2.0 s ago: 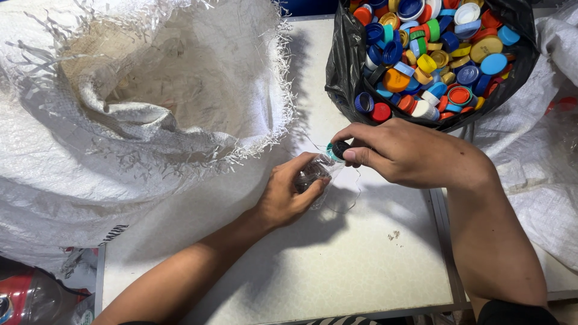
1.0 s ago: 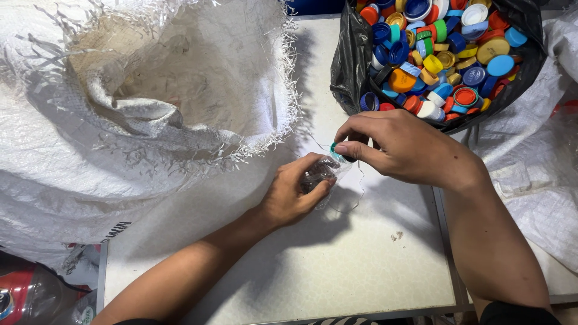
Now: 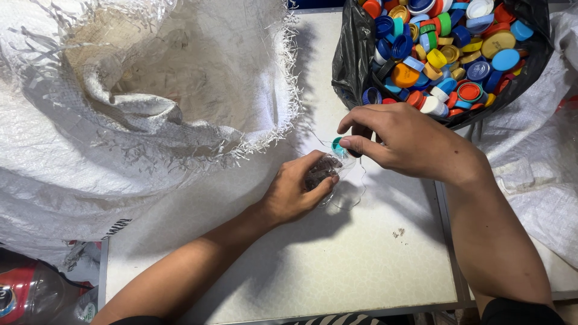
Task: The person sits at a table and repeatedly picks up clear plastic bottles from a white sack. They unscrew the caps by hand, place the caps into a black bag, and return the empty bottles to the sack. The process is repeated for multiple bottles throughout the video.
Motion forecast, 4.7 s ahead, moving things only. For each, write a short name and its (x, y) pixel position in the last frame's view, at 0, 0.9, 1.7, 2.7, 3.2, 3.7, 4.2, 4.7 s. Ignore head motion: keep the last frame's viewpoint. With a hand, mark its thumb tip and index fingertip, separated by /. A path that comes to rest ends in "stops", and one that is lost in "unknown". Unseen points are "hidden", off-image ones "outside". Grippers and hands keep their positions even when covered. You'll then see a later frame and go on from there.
black bottle cap: (353, 151) (359, 130) (499, 68) (569, 79) (428, 83) (404, 92) (383, 101) (383, 101)
right hand: (341, 143)/(344, 132) (352, 147)/(351, 123) (486, 82)/(503, 54) (558, 90)/(565, 67) (419, 100)/(426, 66) (365, 144)/(367, 115) (347, 165)/(349, 141) (351, 160)/(353, 148)

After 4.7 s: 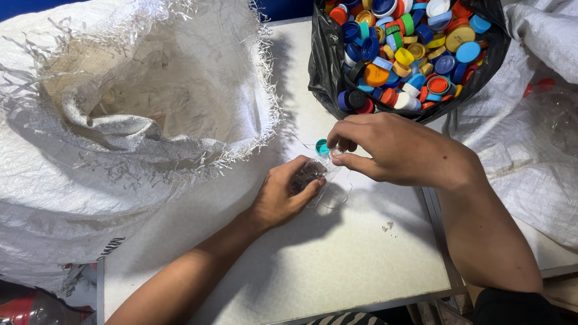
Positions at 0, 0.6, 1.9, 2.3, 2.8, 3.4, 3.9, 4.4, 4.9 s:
clear plastic bottle: (316, 173) (317, 172) (317, 171) (317, 172) (315, 169) (315, 164) (318, 156) (317, 157) (302, 148)
left hand: (322, 182)/(319, 168) (323, 181)/(320, 167) (323, 181)/(320, 169) (323, 181)/(319, 169) (323, 179)/(316, 159) (323, 175)/(317, 158) (318, 172)/(316, 155) (312, 168)/(314, 153) (284, 145)/(290, 143)
right hand: (331, 158)/(334, 147) (332, 155)/(334, 144) (333, 156)/(336, 142) (333, 157)/(336, 141) (333, 151)/(336, 134) (326, 140)/(328, 133) (338, 134)/(342, 127) (343, 149)/(340, 130) (335, 156)/(326, 141)

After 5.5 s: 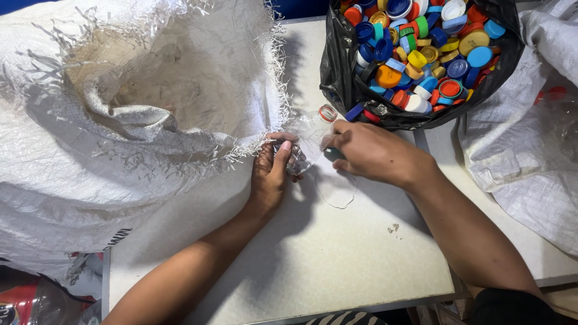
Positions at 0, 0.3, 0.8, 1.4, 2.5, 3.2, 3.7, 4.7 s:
clear plastic bottle: (305, 140) (307, 142) (315, 147) (315, 148) (314, 151) (318, 152) (323, 157) (325, 158)
teal bottle cap: (333, 154) (351, 142) (363, 111) (377, 74) stops
thin white string: (352, 194) (360, 184) (374, 107) (364, 128) (332, 148) (342, 170) (340, 163) (347, 171)
left hand: (286, 144)/(295, 141) (290, 146)/(296, 144) (299, 151)/(303, 148) (299, 151)/(303, 149) (298, 153)/(302, 150) (302, 153)/(304, 150) (308, 155)/(311, 153) (309, 157)/(312, 156)
right hand: (333, 170)/(326, 149) (345, 159)/(341, 144) (382, 104)/(386, 87) (366, 106)/(371, 91) (340, 152)/(346, 137) (352, 153)/(353, 136) (350, 175)/(355, 158) (366, 151)/(358, 150)

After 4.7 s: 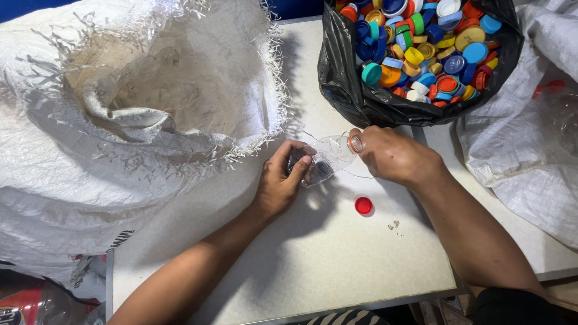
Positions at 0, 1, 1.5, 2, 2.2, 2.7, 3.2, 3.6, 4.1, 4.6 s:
clear plastic bottle: (325, 157) (332, 156) (333, 156) (333, 153) (331, 154) (335, 158) stops
red bottle cap: (363, 206) (363, 206) (363, 206) (387, 127) (366, 114) (478, 70) hidden hidden hidden hidden
thin white string: (348, 170) (348, 136) (348, 136) (374, 115) (360, 101) (407, 98) (413, 55) stops
teal bottle cap: hidden hidden hidden hidden hidden hidden hidden (455, 83) (497, 40) (422, 58)
right hand: (366, 149)/(358, 148) (365, 180)/(370, 143) (357, 224)/(353, 187) (383, 140)/(380, 119) (364, 125)/(367, 107) (473, 81)/(484, 78) (487, 48)/(498, 32) (446, 89)/(446, 70) (486, 45)/(495, 19) (452, 71)/(461, 45)

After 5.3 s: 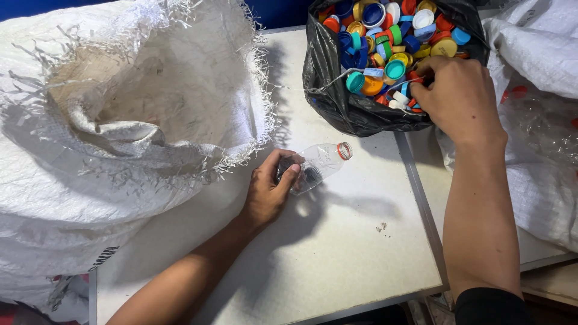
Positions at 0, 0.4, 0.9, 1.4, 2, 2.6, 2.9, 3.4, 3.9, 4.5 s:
clear plastic bottle: (316, 165) (316, 165) (316, 165) (316, 166) (314, 165) (304, 161) (303, 161) (304, 161) (303, 160) (311, 154)
thin white string: (366, 74) (366, 74) (409, 68) (399, 74) (362, 74) stops
orange-red bottle cap: (415, 78) (416, 75) (466, 30) (442, 69) (391, 104) (330, 145) (331, 146) (332, 143) (331, 142) (339, 127)
left hand: (297, 164)/(301, 162) (297, 165)/(300, 162) (298, 165)/(300, 163) (297, 165)/(301, 163) (297, 164)/(300, 163) (287, 159)/(292, 159) (283, 156)/(291, 156) (285, 158)/(292, 159) (283, 158)/(292, 158) (289, 160)/(295, 155)
right hand: (415, 86)/(420, 72) (414, 87)/(414, 62) (473, 33)/(470, 21) (425, 74)/(432, 52) (339, 124)/(332, 113) (333, 156)/(314, 137) (327, 160)/(315, 140) (318, 157)/(320, 139) (324, 158)/(324, 135) (331, 140)/(336, 118)

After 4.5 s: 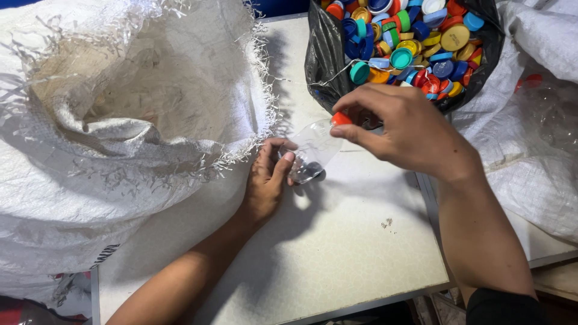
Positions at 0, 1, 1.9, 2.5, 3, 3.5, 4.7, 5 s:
clear plastic bottle: (312, 149) (318, 153) (317, 155) (318, 155) (318, 156) (317, 164) (305, 150) (303, 152)
orange-red bottle cap: (341, 120) (344, 124) (343, 125) (343, 125) (343, 126) hidden hidden (329, 128)
left hand: (290, 154)/(295, 149) (299, 159)/(301, 154) (306, 163)/(303, 157) (307, 164)/(304, 158) (308, 164)/(306, 159) (310, 169)/(307, 163) (283, 159)/(286, 149) (283, 158)/(289, 151)
right hand: (332, 134)/(338, 110) (334, 136)/(339, 115) (336, 134)/(337, 115) (335, 134)/(336, 116) (335, 134)/(336, 119) (328, 136)/(330, 132) (319, 122)/(341, 128) (317, 145)/(320, 119)

